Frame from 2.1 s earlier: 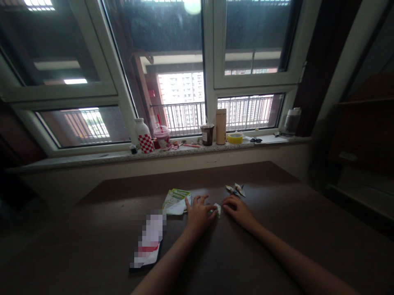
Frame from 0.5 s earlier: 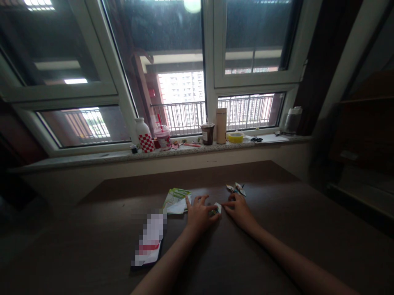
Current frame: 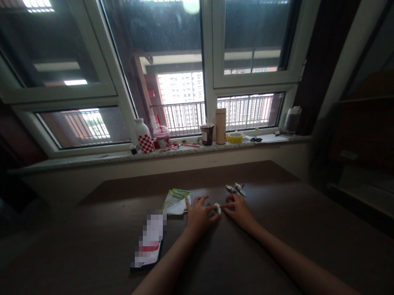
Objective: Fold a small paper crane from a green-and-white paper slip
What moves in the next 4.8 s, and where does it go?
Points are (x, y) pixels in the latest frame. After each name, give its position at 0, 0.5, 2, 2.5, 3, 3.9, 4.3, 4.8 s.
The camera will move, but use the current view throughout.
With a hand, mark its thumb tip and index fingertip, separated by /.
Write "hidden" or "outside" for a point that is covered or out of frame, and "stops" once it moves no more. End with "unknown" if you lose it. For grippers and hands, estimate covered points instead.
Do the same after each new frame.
right hand: (223, 208)/(220, 207) (222, 206)/(220, 205) (220, 217)/(220, 206) (223, 213)/(222, 214) (223, 207)/(221, 207) (221, 208)/(222, 208) (221, 208)/(222, 208) (220, 213)/(221, 209)

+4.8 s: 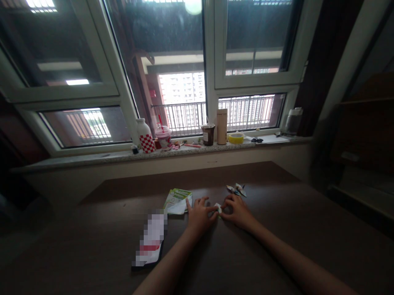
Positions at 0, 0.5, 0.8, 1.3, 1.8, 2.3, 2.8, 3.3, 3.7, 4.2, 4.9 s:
right hand: (221, 214)/(222, 209) (221, 212)/(221, 209) (222, 212)/(223, 214) (222, 211)/(222, 212) (222, 206)/(221, 206) (224, 206)/(221, 204) (221, 211)/(219, 208) (221, 213)/(218, 208) (221, 213)/(220, 213) (221, 210)/(221, 210) (222, 214)/(219, 211)

